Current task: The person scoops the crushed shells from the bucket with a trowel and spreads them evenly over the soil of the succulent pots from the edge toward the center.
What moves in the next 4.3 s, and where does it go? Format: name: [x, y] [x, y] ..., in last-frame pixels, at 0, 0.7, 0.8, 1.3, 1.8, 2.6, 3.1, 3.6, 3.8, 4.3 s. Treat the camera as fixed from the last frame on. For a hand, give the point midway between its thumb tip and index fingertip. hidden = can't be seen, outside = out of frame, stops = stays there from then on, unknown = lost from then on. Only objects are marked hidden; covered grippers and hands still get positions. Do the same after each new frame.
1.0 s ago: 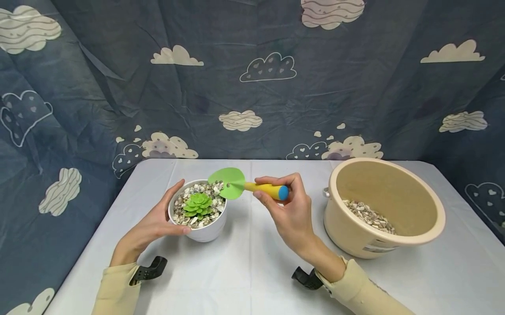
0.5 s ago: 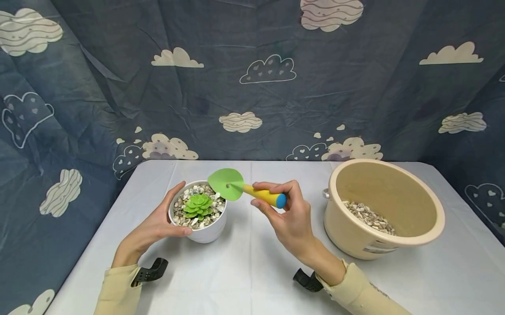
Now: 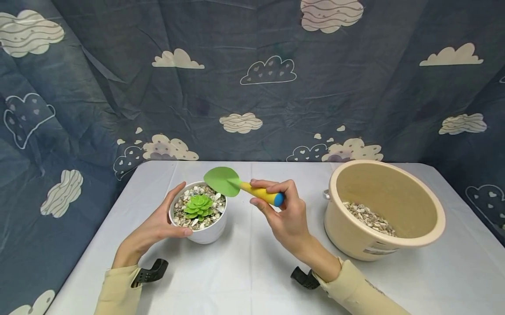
green trowel with yellow handle: [241, 185] [247, 181] [248, 182] [263, 184] [315, 178] [391, 152] [384, 200] [379, 206] [377, 206] [370, 204]
right hand: [267, 196] [280, 182] [283, 181] [303, 173] [361, 144] [427, 108] [398, 160] [391, 165] [389, 164] [379, 164]

